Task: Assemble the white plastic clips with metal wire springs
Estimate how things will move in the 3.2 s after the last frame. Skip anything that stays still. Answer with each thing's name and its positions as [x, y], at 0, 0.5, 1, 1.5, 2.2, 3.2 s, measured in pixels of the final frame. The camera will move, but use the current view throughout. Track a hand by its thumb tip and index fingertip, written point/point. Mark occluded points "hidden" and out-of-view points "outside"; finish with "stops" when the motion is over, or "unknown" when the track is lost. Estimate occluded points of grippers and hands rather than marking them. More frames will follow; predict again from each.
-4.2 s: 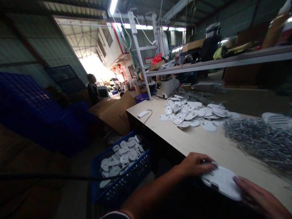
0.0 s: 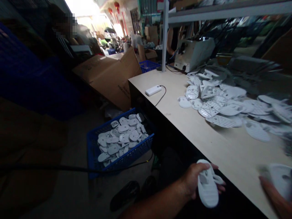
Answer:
white ribbed plastic clip half: [208, 184] [213, 184] [204, 193] [221, 213] outside [280, 208]
left hand: [206, 167]/[217, 169] [213, 168]/[223, 168] [200, 171]/[213, 171] [216, 183]/[231, 181] outside/[265, 202] [268, 181]/[278, 182]

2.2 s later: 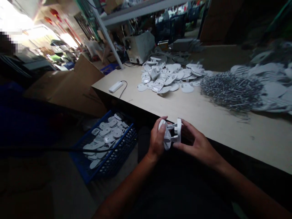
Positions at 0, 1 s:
white ribbed plastic clip half: [165, 134] [171, 116]
white plastic clip half with round hole: [178, 131] [182, 116]
left hand: [164, 122]/[168, 118] [164, 106]/[172, 105]
right hand: [174, 144]/[176, 119] [176, 130]/[182, 106]

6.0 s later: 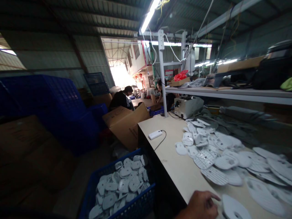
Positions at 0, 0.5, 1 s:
left hand: [215, 213]/[221, 201] [214, 210]/[221, 202] [216, 206]/[220, 201]

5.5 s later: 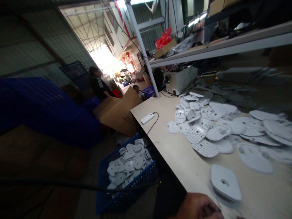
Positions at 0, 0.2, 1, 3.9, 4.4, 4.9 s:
white ribbed plastic clip half: [224, 193] [224, 193] [224, 193] hidden hidden [235, 211]
white plastic clip half with round hole: [225, 182] [225, 182] [225, 182] hidden [234, 185] [237, 196]
left hand: outside outside [224, 210]/[222, 214] unknown

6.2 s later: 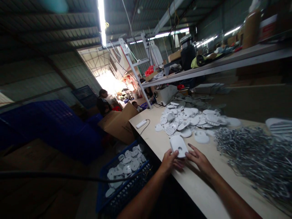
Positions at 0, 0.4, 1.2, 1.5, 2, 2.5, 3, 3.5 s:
white ribbed plastic clip half: [178, 153] [177, 146] [164, 158] [136, 154] hidden hidden hidden hidden
white plastic clip half with round hole: [179, 146] [181, 148] [160, 152] [132, 153] hidden hidden hidden hidden
white ribbed plastic clip half: [183, 133] [183, 133] [183, 133] [183, 133] [183, 133] [183, 133] [180, 138] [180, 157]
left hand: [178, 150]/[178, 151] [181, 154]/[178, 152] [155, 155]/[166, 159] [129, 157]/[138, 152] [149, 162]/[157, 160] [157, 171]/[163, 174] [159, 175]/[166, 181] [167, 150]/[175, 149]
right hand: [186, 151]/[187, 144] [184, 157]/[184, 149] [186, 153]/[189, 153] [184, 156]/[188, 155] [181, 154]/[186, 154] [183, 148]/[184, 141] [177, 139]/[177, 138] [181, 159]/[182, 158]

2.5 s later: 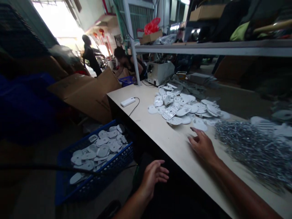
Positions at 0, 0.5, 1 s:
white ribbed plastic clip half: [175, 121] [179, 124] [182, 144]
left hand: [161, 162]/[164, 162] [169, 168]/[171, 171] [181, 140]/[184, 137]
right hand: [189, 136]/[190, 128] [184, 126]/[183, 125] [194, 149]/[191, 147]

